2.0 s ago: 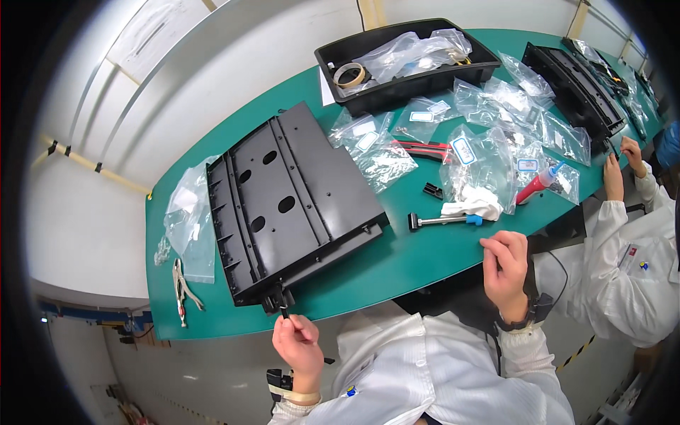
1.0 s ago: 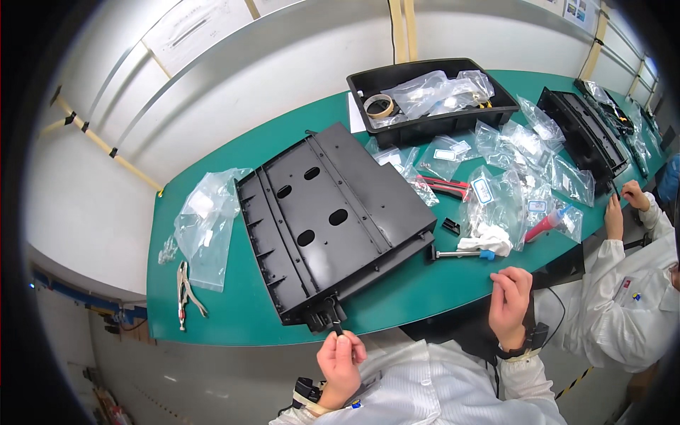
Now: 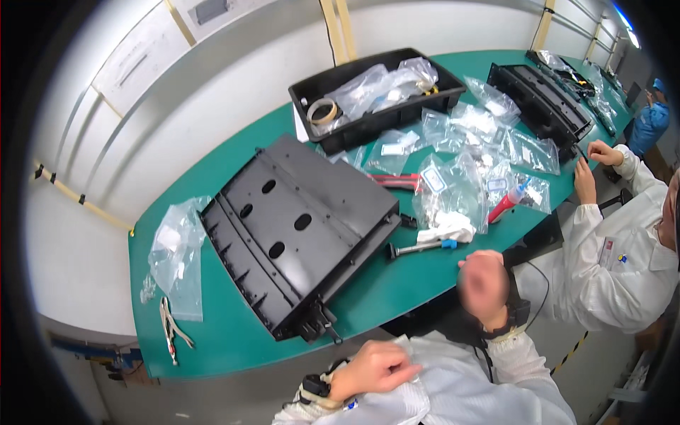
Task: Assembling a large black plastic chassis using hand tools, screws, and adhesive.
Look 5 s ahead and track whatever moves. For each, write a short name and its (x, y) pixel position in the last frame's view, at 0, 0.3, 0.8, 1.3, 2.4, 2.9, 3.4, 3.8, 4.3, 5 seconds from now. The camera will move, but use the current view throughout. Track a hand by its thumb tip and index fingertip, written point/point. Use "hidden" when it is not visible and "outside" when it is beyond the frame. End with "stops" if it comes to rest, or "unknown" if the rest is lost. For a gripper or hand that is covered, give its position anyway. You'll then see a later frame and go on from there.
left hand: (416, 367)/(400, 370) (427, 342)/(402, 352) (384, 300)/(442, 291) (386, 303)/(438, 310) (409, 306)/(397, 336) (428, 312)/(412, 325) (397, 294)/(394, 304) (387, 299)/(390, 301) (390, 312)/(396, 304) (420, 325)/(425, 311)
right hand: (468, 269)/(466, 263) (478, 259)/(475, 253) (473, 264)/(471, 258) (473, 264)/(471, 258) unknown

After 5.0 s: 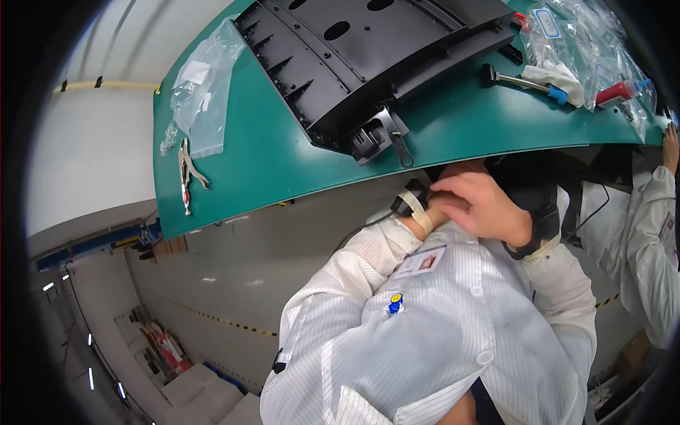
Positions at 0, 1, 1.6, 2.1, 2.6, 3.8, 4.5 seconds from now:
left hand: (477, 203)/(484, 189) (440, 197)/(442, 184) (433, 188)/(435, 179) (434, 234)/(401, 229) (316, 193)/(315, 215) (197, 137)/(223, 157) (282, 151)/(285, 181)
right hand: (447, 212)/(439, 188) (399, 218)/(390, 205) (437, 199)/(430, 184) (455, 195)/(449, 189) (458, 189)/(449, 186) (395, 248)/(363, 225) (643, 144)/(641, 131)

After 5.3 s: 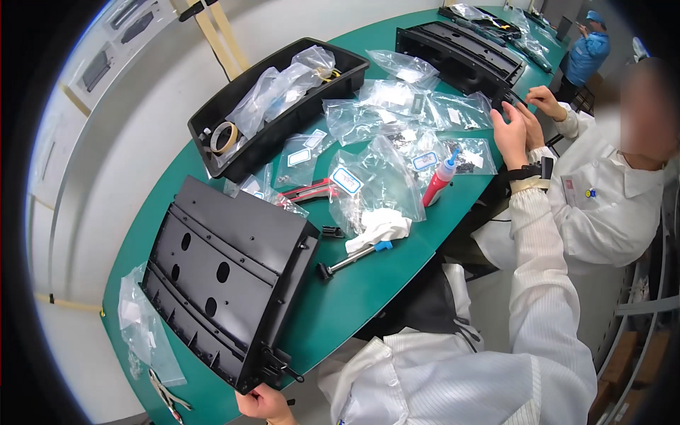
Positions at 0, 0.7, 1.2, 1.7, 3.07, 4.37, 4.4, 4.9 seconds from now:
clear plastic parts bag: (363, 120) (363, 120) (372, 105) (380, 86) (366, 118) stops
right hand: (492, 110)/(502, 104) (480, 108)/(484, 94) (417, 115)/(409, 103) (418, 72)/(417, 69) (409, 238)/(400, 202) (382, 267)/(385, 244) (382, 268)/(384, 244) (392, 266)/(390, 240)

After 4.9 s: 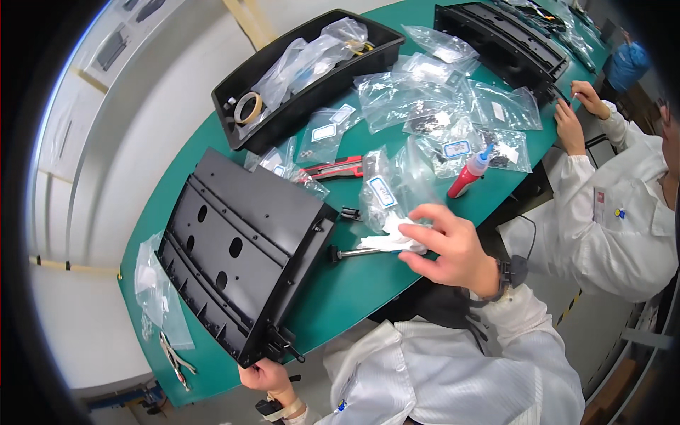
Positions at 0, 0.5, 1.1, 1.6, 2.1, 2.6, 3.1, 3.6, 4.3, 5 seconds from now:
small clear bag with blue label: (455, 147) (453, 147) (451, 148) (446, 148) (529, 137) (438, 301) (413, 321) (414, 321) (428, 325) (430, 320)
left hand: (248, 353)/(247, 343) (259, 350)/(263, 364) (256, 362)/(261, 372) (248, 357)/(259, 370) (288, 397)/(293, 401) (421, 330)/(416, 291) (392, 320)/(399, 309) (396, 323)/(403, 311) (404, 340)/(413, 322) (402, 334)/(413, 316)
right hand: (406, 258)/(407, 230) (539, 165)/(535, 149) (469, 130)/(475, 129) (466, 141)/(468, 132) (543, 124)/(545, 117) (479, 280)/(485, 272) (459, 298)/(455, 284) (454, 314)/(451, 303) (442, 320)/(433, 315) (437, 316)/(437, 311)

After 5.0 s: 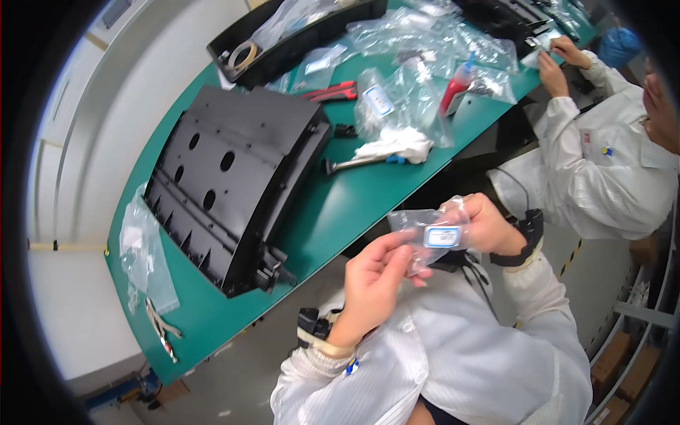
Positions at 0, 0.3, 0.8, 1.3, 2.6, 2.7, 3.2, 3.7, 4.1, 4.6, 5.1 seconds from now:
small clear bag with blue label: (433, 236) (429, 231) (505, 163) (466, 47) (419, 70) stops
left hand: (405, 252)/(414, 234) (394, 245)/(404, 232) (386, 238)/(392, 217) (379, 230)/(379, 227) (387, 227)/(382, 220) (389, 227)/(384, 220) (386, 228)/(382, 221) stops
right hand: (439, 236)/(438, 232) (449, 234)/(449, 227) (534, 164)/(532, 169) (487, 53)/(483, 54) (486, 46)/(476, 47) (505, 47)/(494, 39) (530, 56)/(535, 63) (500, 49)/(505, 53) (497, 48)/(494, 50) (496, 49)/(494, 53) (488, 56)/(490, 58)

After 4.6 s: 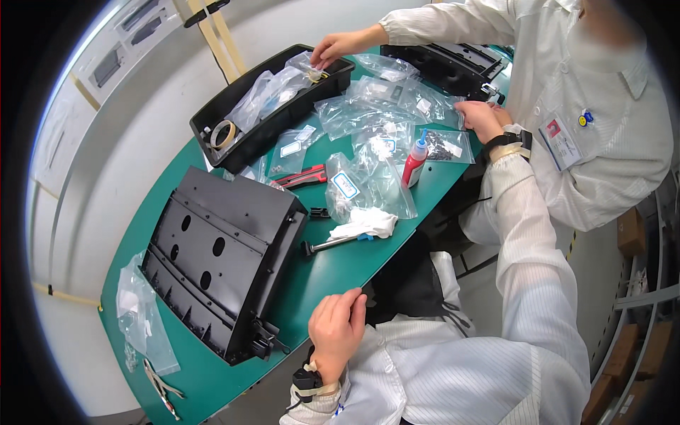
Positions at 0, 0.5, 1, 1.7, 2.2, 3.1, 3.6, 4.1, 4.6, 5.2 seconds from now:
left hand: (361, 297)/(358, 295) (365, 296)/(362, 294) (368, 294)/(364, 291) (374, 293)/(367, 292) (362, 297)/(357, 290) (347, 296)/(349, 291) (344, 294)/(346, 288) stops
right hand: (458, 102)/(456, 107) (450, 111)/(453, 113) (450, 108)/(453, 108) (481, 97)/(484, 94) (409, 237)/(409, 231) (371, 277)/(347, 278) (365, 279)/(356, 274) (356, 298)/(351, 287) (352, 298)/(349, 293) (349, 305)/(350, 297)

